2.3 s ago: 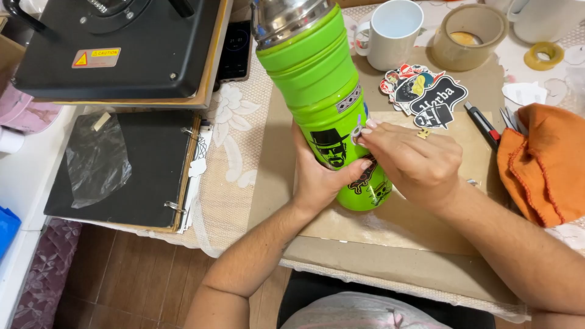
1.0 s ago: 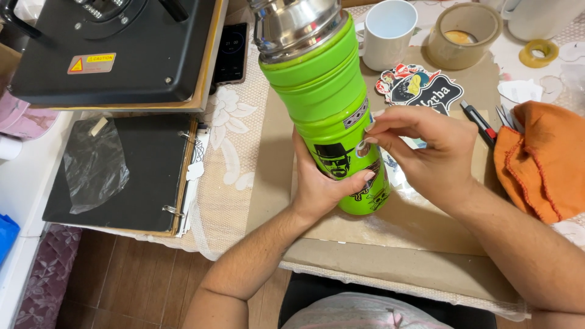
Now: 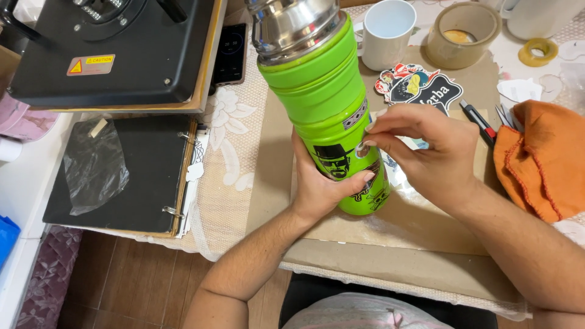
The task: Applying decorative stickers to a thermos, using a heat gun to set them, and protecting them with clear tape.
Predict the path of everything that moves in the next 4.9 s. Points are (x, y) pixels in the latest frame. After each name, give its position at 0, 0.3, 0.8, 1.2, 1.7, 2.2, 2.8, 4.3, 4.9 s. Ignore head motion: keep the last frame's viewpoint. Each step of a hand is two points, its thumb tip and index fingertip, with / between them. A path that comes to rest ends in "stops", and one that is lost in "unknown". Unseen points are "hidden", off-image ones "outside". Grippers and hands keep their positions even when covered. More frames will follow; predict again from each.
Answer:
green thermos with stickers: (323, 107) (324, 108) (324, 108) (325, 107) (323, 106) (322, 107) (326, 107) (336, 102) (336, 107)
red and black utility knife: (478, 122) (478, 122) (478, 122) (478, 122) (478, 122) (478, 122) (478, 122) (411, 130) (394, 130)
right hand: (369, 138)/(378, 123) (370, 137)/(375, 131) (367, 132)/(371, 132) (377, 129)/(382, 132) (369, 130)/(373, 132) (374, 131)/(377, 133) (376, 124)/(379, 130) (409, 139)/(397, 131) (369, 141)/(410, 138)

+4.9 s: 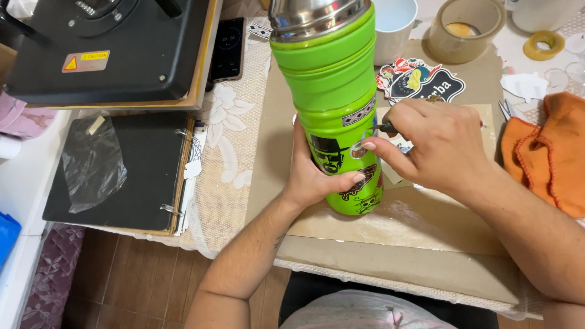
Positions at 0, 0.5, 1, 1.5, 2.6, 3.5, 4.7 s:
red and black utility knife: (393, 128) (393, 130) (393, 128) (399, 129) (429, 126) (490, 135) (490, 135)
left hand: (359, 175)/(322, 113) (360, 176)/(319, 112) (360, 176)/(321, 111) (362, 178)/(318, 109) (364, 179)/(314, 107) (365, 179)/(321, 116) (356, 172)/(306, 99)
right hand: (367, 139)/(410, 136) (373, 134)/(409, 138) (368, 142)/(401, 130) (375, 132)/(414, 140) (372, 151)/(413, 144) (375, 152)/(382, 135) (364, 147)/(367, 138)

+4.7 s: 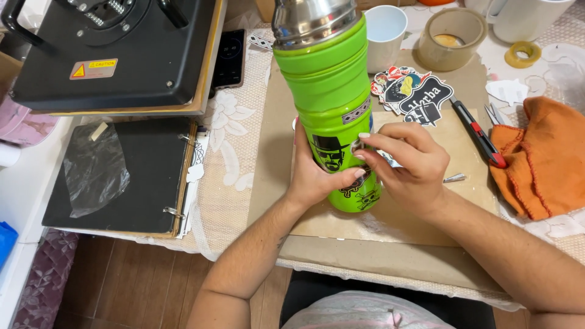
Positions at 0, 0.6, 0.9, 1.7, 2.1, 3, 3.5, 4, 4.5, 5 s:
green thermos with stickers: (333, 104) (332, 105) (333, 104) (324, 100) (323, 99) (340, 106) (343, 111) stops
small mate cup sticker: (357, 148) (358, 149) (359, 149) (342, 136) (345, 136) (355, 154) (354, 162) (375, 155) (369, 160) (367, 162)
left hand: (355, 172)/(306, 104) (353, 172)/(302, 103) (353, 172)/(303, 101) (350, 163)/(306, 99) (357, 165)/(312, 100) (345, 175)/(308, 99) (353, 186)/(320, 104) (370, 184)/(309, 110) (357, 183)/(316, 100) (355, 184)/(320, 98)
right hand: (363, 146)/(365, 137) (366, 144)/(365, 148) (366, 145)/(364, 147) (365, 163)/(365, 164) (354, 133)/(349, 132) (354, 157)/(366, 153) (354, 171)/(367, 165) (367, 161)/(374, 182) (360, 164)/(364, 186) (362, 169)/(377, 192)

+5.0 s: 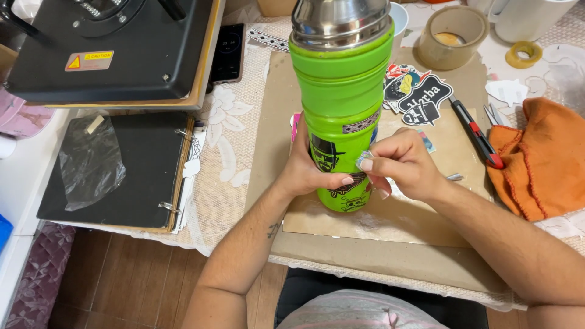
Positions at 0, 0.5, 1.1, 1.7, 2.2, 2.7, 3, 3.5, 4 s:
green thermos with stickers: (342, 108) (341, 107) (336, 104) (324, 97) (314, 104) (307, 107) (308, 103) (307, 110) (293, 125)
small mate cup sticker: (365, 159) (367, 159) (426, 121) hidden hidden hidden hidden hidden hidden
left hand: (352, 181)/(319, 94) (351, 181)/(319, 94) (345, 174)/(329, 109) (337, 164)/(329, 106) (309, 167)/(328, 120) (296, 156)/(320, 120) (279, 150)/(302, 99) (273, 143)/(313, 105) (251, 152)/(329, 108)
right hand: (359, 166)/(374, 190) (363, 167)/(383, 188) (417, 125)/(410, 120) outside (536, 76)/(555, 92) (572, 81)/(566, 106) (384, 146)/(383, 132) (308, 190)/(340, 113) (353, 160)/(351, 147)

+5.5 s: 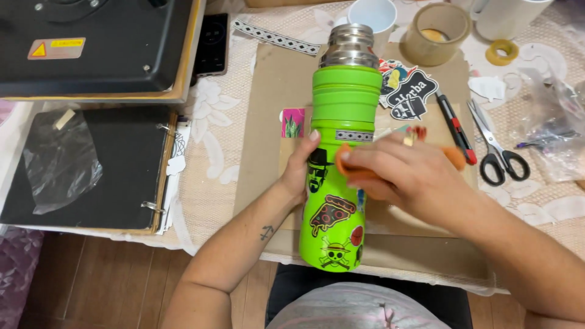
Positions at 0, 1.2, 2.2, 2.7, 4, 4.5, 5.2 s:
green thermos with stickers: (341, 151) (346, 164) (347, 165) (348, 165) (349, 166) (348, 165) (344, 162)
orange cloth: (393, 164) (401, 186) (407, 183) (413, 175) (406, 199) (402, 183) (405, 186)
left hand: (318, 133)/(354, 132) (342, 137)/(359, 138) (346, 139)/(359, 136) (347, 139)/(358, 139) (349, 139)/(360, 135) stops
right hand: (352, 184)/(346, 158) (365, 178)/(356, 168) (367, 177)/(358, 168) (369, 160)/(363, 150) (367, 183)/(356, 176) (357, 175)/(348, 168) (363, 158)/(357, 149)

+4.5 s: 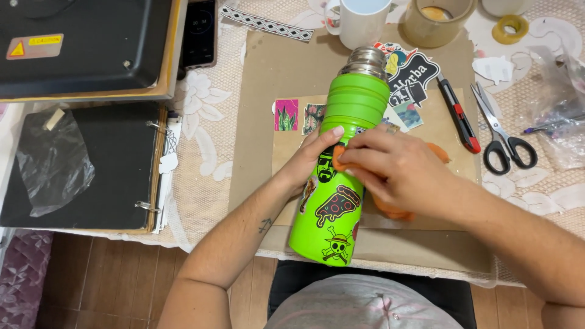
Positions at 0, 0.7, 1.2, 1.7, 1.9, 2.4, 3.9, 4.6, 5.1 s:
green thermos with stickers: (342, 159) (338, 156) (340, 159) (337, 142) (329, 140) (324, 136) stops
red and black utility knife: (458, 113) (458, 113) (458, 113) (458, 113) (455, 99) (402, 152) (410, 98) stops
orange cloth: (393, 183) (399, 185) (411, 193) (482, 165) stops
left hand: (341, 132)/(355, 128) (342, 127)/(353, 127) (343, 131)/(354, 129) (315, 144)/(345, 125) (306, 149)/(331, 118) (301, 142)/(324, 114) (280, 160)/(303, 148) (295, 139)/(323, 128) (305, 130)/(335, 120)
right hand: (349, 171)/(340, 164) (356, 153)/(349, 143) (356, 176)/(348, 168) (473, 91)/(478, 85) (452, 110)/(472, 109) (433, 153)/(431, 139) (367, 131)/(384, 107) (358, 136)/(381, 120) (358, 138)/(378, 121)

